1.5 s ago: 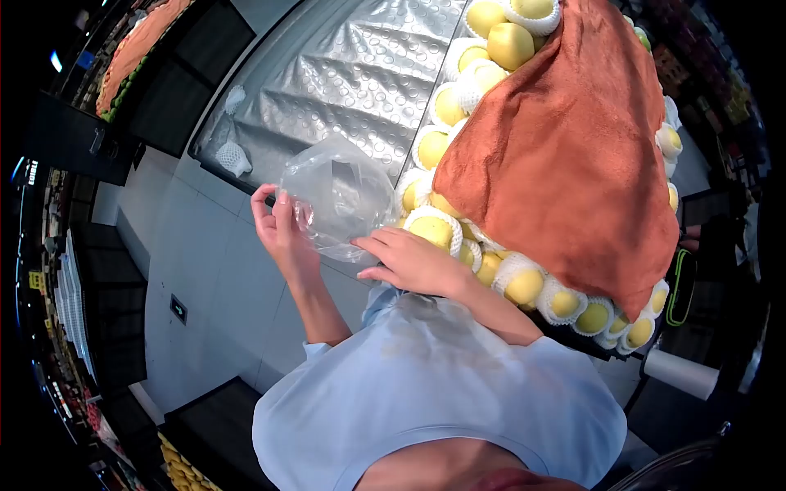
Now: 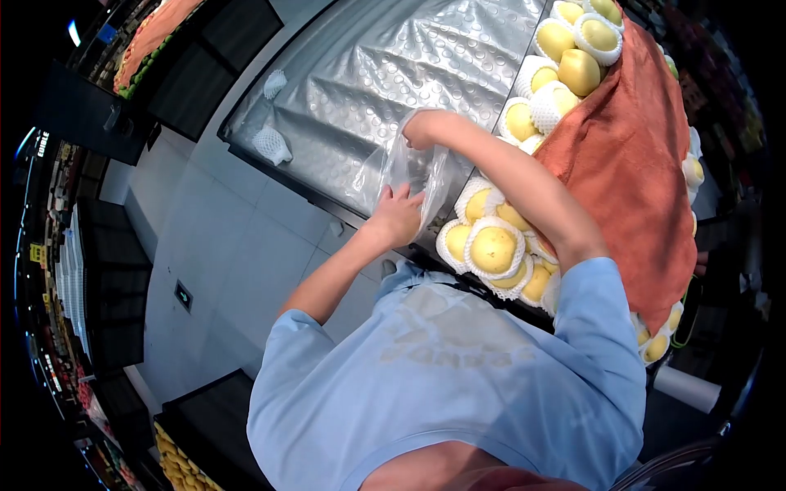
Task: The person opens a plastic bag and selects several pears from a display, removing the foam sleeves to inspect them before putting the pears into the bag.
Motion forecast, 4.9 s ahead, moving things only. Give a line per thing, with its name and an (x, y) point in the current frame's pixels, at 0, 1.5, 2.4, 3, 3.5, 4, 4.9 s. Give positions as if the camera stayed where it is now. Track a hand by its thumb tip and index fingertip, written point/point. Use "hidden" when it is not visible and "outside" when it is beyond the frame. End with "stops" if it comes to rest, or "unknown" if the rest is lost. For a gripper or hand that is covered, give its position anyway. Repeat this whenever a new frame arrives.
left hand: (406, 223)/(412, 216) (401, 211)/(394, 197) (396, 206)/(404, 198) (379, 179)/(385, 177) (417, 139)/(413, 118) (418, 169)/(412, 160) (491, 227)/(504, 203)
right hand: (416, 145)/(418, 144) (448, 199)/(441, 195) (438, 191)/(425, 192) (417, 194)/(414, 188) (435, 220)/(404, 180) (427, 158)/(426, 147) outside/(620, 2)

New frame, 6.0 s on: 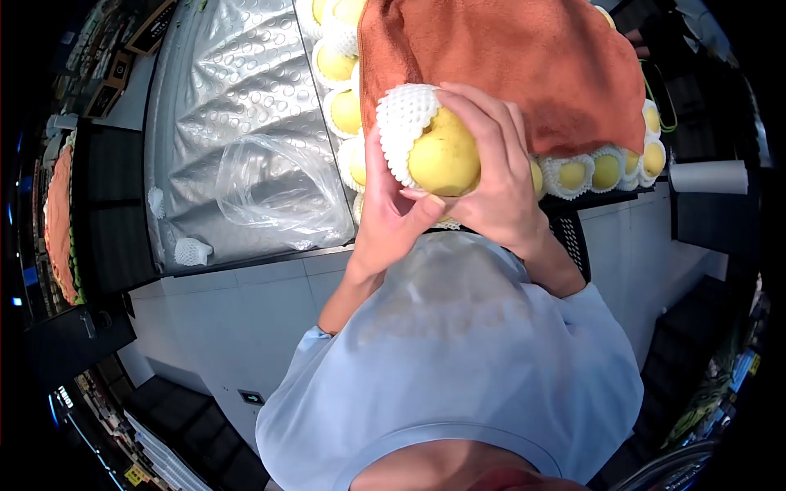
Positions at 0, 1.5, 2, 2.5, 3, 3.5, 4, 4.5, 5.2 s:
yellow pear: (442, 155) (534, 111) (474, 144) (423, 144) (389, 155) (283, 169) (311, 206) (320, 205) (313, 204)
white foam net sleeve: (403, 123) (401, 148) (397, 142) (388, 125) (365, 126) (261, 145) (306, 190) (321, 188) (318, 187)
left hand: (443, 200)/(386, 109) (371, 143)/(371, 124) (396, 142)/(400, 124) (374, 154)/(400, 130) (396, 171)/(353, 121) (284, 179)/(246, 158) (316, 208)/(303, 179) (325, 208)/(318, 179) (312, 204)/(299, 182)
right hand: (426, 182)/(442, 97) (588, 120)/(534, 77) (445, 188)/(495, 98) (408, 199)/(435, 109) (403, 195)/(395, 131) (400, 195)/(399, 127) (415, 186)/(406, 143) (446, 136)/(440, 91) outside

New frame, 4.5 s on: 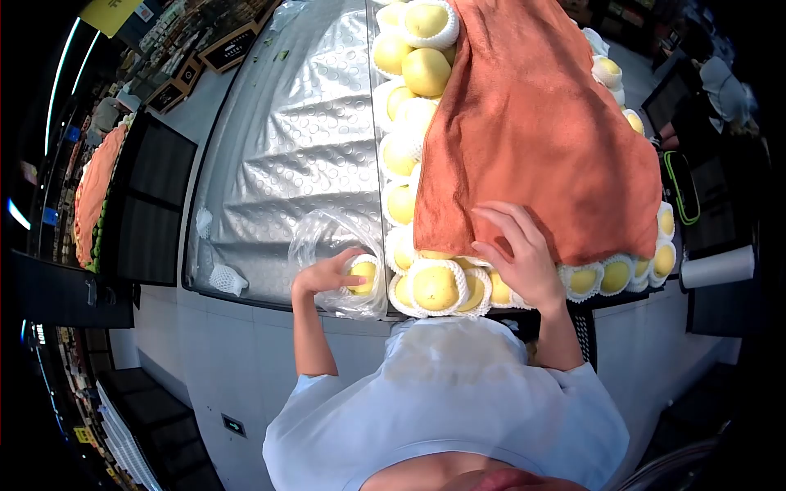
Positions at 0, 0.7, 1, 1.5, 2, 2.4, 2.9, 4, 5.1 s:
yellow pear: (426, 20) (416, 18) (416, 18) (492, 2) (488, 247) (465, 243) (468, 239) (359, 290) (551, 234)
white foam net sleeve: (429, 41) (408, 23) (408, 25) outside (451, 232) (468, 203) (448, 212) (336, 264) (483, 253)
left hand: (366, 281)/(364, 254) (355, 274)/(347, 252) (346, 273)/(335, 253) (336, 255)/(334, 236) (447, 269)/(441, 207) (425, 242)/(446, 221) (452, 248)/(428, 198) (336, 307)/(329, 258) (468, 264)/(469, 232)
right hand: (479, 247)/(481, 212) (405, 40)/outside (417, 44)/outside (452, 31)/outside (468, 285)/(493, 202) (460, 300)/(503, 207) (454, 278)/(483, 212) (353, 315)/(391, 237) (569, 245)/(536, 212)

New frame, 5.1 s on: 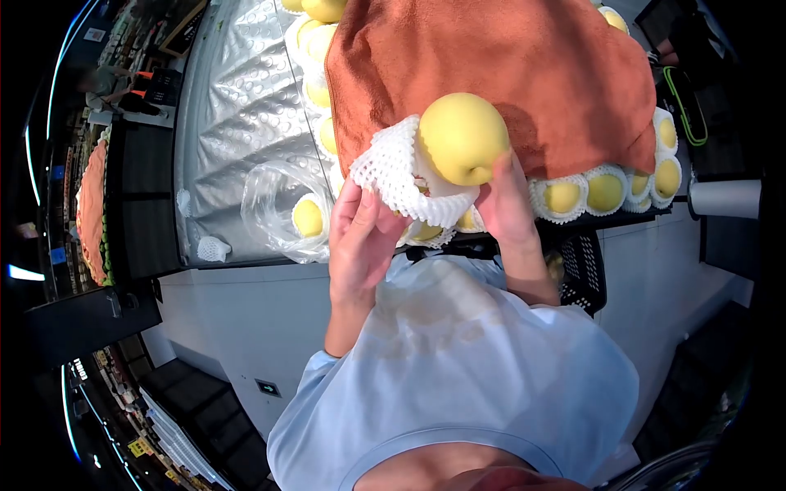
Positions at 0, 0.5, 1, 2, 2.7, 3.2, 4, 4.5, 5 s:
yellow pear: (463, 137) (429, 184) (385, 192) (415, 207) (432, 205) (416, 203) (401, 211) (440, 207) (437, 194)
white foam net sleeve: (397, 174) (379, 175) (424, 210) (399, 200) (361, 203) (355, 213) (353, 195) (395, 181) (408, 171)
left hand: (365, 190)/(378, 152) (357, 185)/(378, 155) (348, 197)/(374, 166) (429, 228)/(372, 192) (343, 201)/(350, 184) (333, 203)/(363, 178) (352, 204)/(362, 154) (361, 190)/(396, 147) (368, 173)/(419, 146)
right hand: (502, 150)/(466, 115) (411, 210)/(440, 136) (398, 243)/(415, 149) (413, 237)/(430, 151) (419, 249)/(450, 162) (419, 234)/(411, 180) (402, 252)/(422, 163) (412, 229)/(461, 159) (416, 239)/(458, 153)

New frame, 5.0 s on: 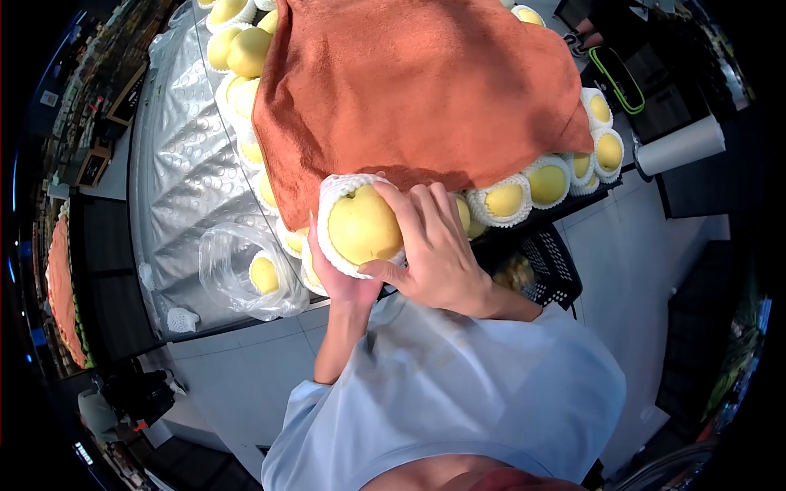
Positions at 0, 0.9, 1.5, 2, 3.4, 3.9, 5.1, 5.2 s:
yellow pear: (365, 225) (332, 269) (276, 291) (218, 261) (230, 285) stops
white foam net sleeve: (334, 209) (313, 278) (303, 280) (232, 256) (240, 284) stops
yellow pear: hidden hidden hidden hidden outside outside (222, 62) (238, 130)
white foam net sleeve: hidden hidden hidden hidden outside outside (238, 60) (257, 121)
left hand: (306, 220)/(350, 184) (328, 307)/(290, 238) (298, 310)/(262, 264) (232, 253)/(206, 264) (167, 127)/(151, 121) outside (252, 65)/(209, 36) (288, 144)/(225, 79)
right hand: (360, 273)/(383, 182) (350, 301)/(315, 230) (330, 332)/(277, 276) (353, 288)/(330, 256) (372, 229)/(370, 218) (373, 225)/(370, 213) (373, 208)/(368, 189) (384, 196)/(378, 168)

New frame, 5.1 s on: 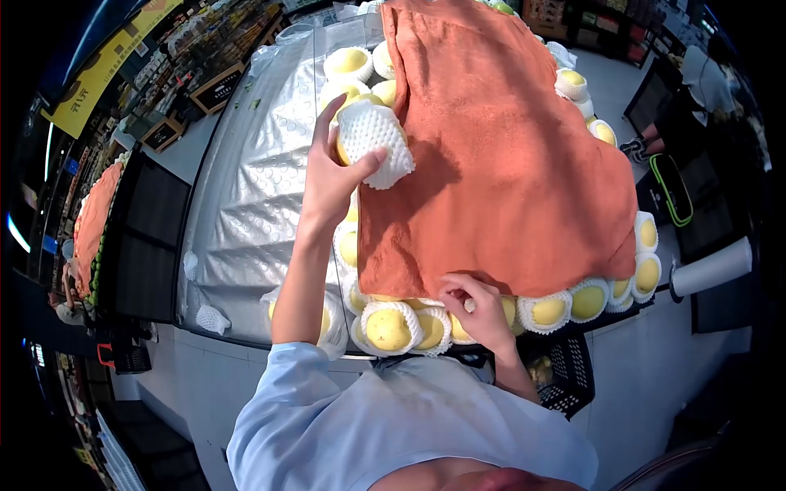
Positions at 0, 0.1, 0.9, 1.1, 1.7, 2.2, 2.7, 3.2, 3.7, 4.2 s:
yellow pear: (364, 141) (373, 216) (440, 314) (444, 310) (436, 314) (423, 313) (433, 318) (427, 320) (446, 316) (487, 312)
white foam net sleeve: (377, 144) (388, 212) (446, 351) (450, 351) (441, 353) (422, 346) (403, 313) (416, 286) (408, 288) (425, 304)
left hand: (385, 150)/(344, 97) (403, 235)/(356, 151) (433, 377)/(417, 280) (440, 371)/(422, 274) (445, 364)/(423, 281) (438, 348)/(404, 276) (428, 363)/(386, 267) (388, 303)/(403, 275) (390, 292)/(403, 275) (396, 295)/(408, 274)
right hand: (443, 297)/(443, 280) (456, 290)/(457, 264) (495, 296)/(442, 295) (504, 288)/(461, 272) (493, 290)/(443, 275) (468, 325)/(458, 274) (442, 343)/(460, 271) (407, 340)/(439, 290) (433, 347)/(475, 279) (537, 328)/(499, 267)

